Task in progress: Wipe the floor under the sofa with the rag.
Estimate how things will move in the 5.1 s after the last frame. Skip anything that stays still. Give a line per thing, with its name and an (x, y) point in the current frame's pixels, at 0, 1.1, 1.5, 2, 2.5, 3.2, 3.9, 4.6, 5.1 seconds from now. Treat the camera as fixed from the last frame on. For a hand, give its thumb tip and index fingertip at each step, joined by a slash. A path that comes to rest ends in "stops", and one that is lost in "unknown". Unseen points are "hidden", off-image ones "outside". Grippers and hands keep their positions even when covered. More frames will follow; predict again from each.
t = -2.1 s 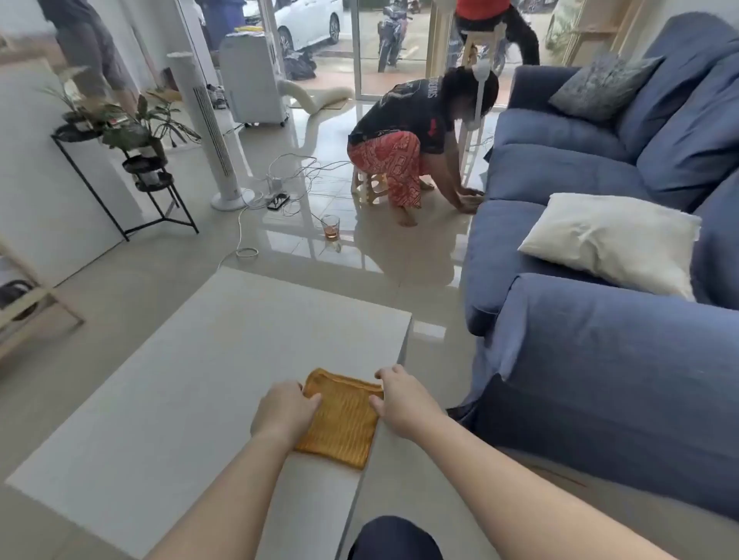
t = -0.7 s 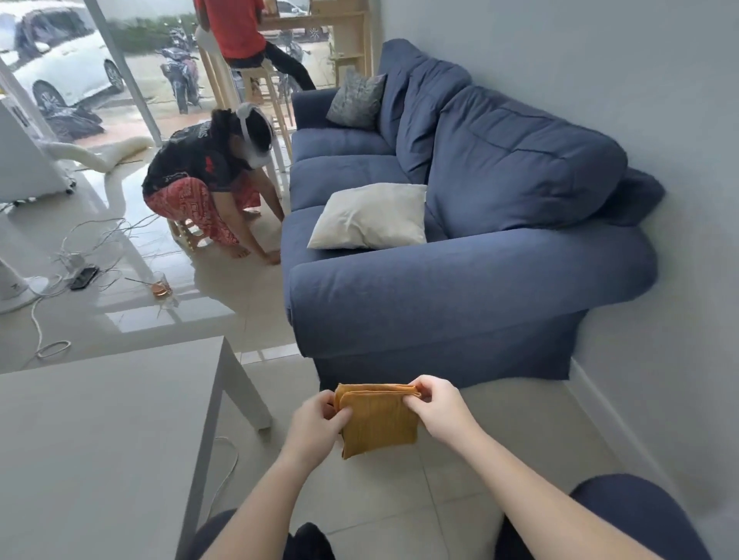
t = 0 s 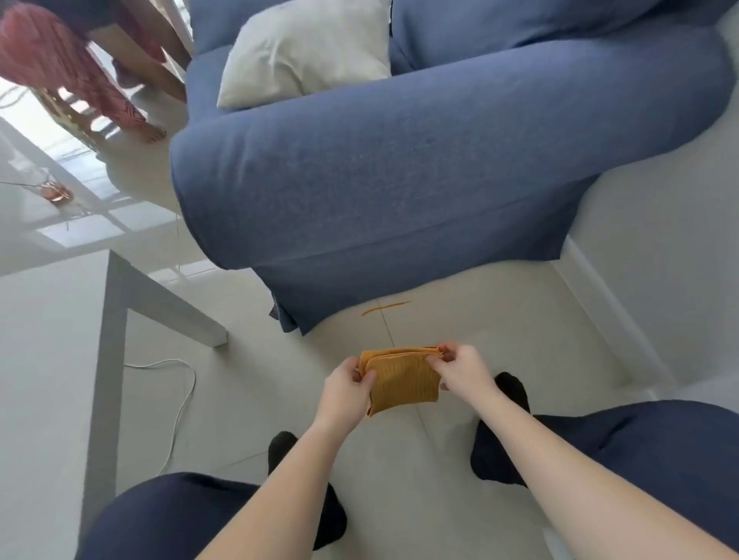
folded mustard-yellow rag: (402, 379) (413, 369) (441, 339) (428, 321) (424, 311) (423, 314) (410, 314) stops
left hand: (373, 367)/(376, 368) (359, 374)/(331, 350) (357, 392)/(316, 357) (358, 383)/(315, 357) (358, 385)/(310, 357) stops
right hand: (430, 357)/(430, 356) (405, 357)/(430, 349) (420, 324)/(446, 319) (402, 319)/(421, 303) (396, 303)/(415, 292) (399, 314)/(412, 303) (394, 322)/(399, 310) (381, 325)/(390, 308) (385, 320)/(394, 306)

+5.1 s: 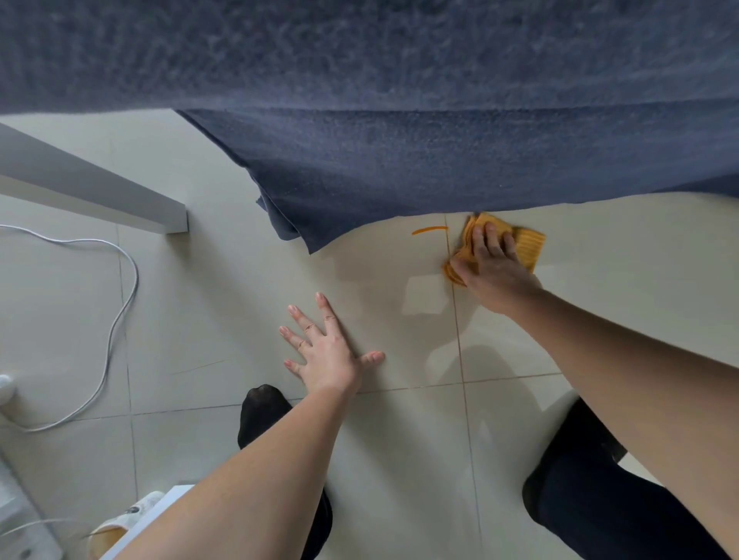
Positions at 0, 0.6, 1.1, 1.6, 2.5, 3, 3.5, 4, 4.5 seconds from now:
folded mustard-yellow rag: (494, 251) (478, 246) (483, 256) (477, 246) (456, 249) (456, 262) (418, 274) (472, 246) (431, 342)
left hand: (384, 353)/(315, 295) (383, 354)/(315, 296) (384, 353)/(314, 295) (384, 354)/(315, 295) (383, 353)/(314, 295) (382, 353)/(314, 295) (367, 351)/(305, 296) (365, 352)/(306, 296) (360, 345)/(307, 301)
right hand: (455, 260)/(473, 233) (427, 258)/(451, 224) (442, 275)/(461, 239) (431, 236)/(455, 211) (415, 264)/(426, 231) (422, 284)/(425, 251) (374, 296)/(380, 263) (430, 235)/(444, 211) (417, 344)/(409, 324)

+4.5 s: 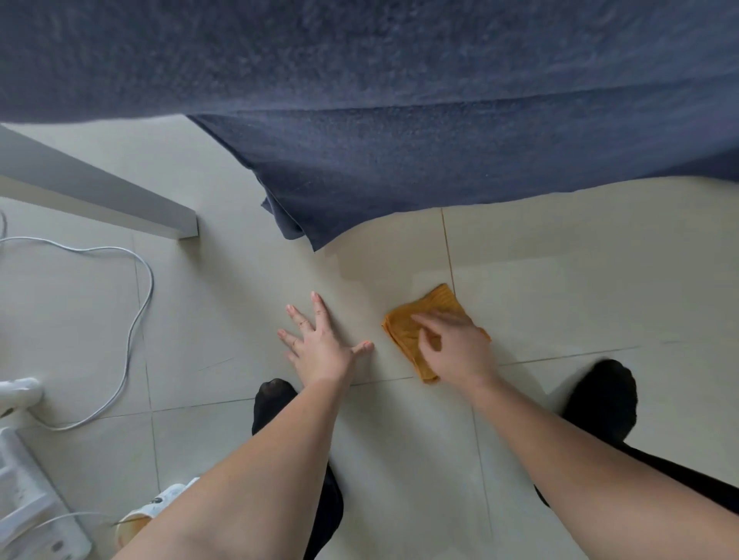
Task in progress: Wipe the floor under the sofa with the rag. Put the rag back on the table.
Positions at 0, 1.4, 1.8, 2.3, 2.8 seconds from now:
folded mustard-yellow rag: (433, 330) (469, 333) outside hidden outside
left hand: (366, 337)/(314, 297) (416, 347)/(414, 354) unknown
right hand: (420, 333)/(412, 314) (551, 316)/(537, 310) (583, 498)/(545, 499) unknown

